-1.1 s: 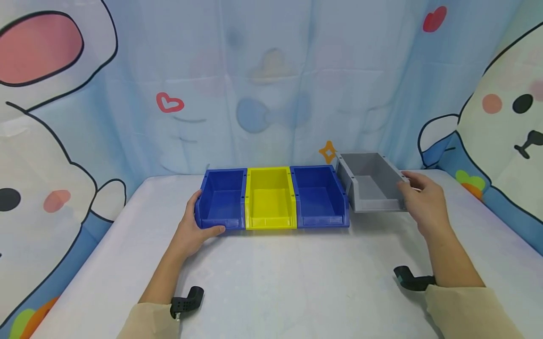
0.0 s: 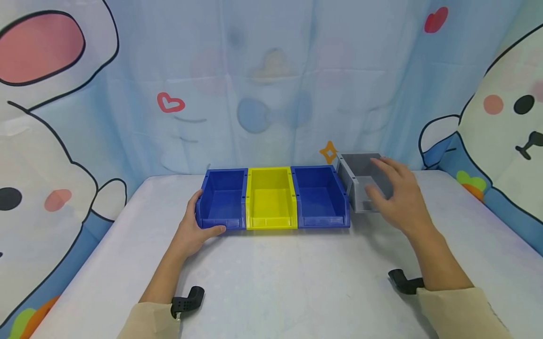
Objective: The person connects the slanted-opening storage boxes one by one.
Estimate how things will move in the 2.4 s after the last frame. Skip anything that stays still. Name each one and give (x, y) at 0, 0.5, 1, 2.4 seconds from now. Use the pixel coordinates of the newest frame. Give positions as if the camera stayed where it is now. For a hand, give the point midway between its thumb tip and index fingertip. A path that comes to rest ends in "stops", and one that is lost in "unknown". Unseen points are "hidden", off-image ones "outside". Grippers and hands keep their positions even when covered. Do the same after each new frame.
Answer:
gray storage box: (373, 184) (374, 183) (375, 184) (371, 195)
right hand: (382, 172) (363, 185) (362, 189) (357, 203)

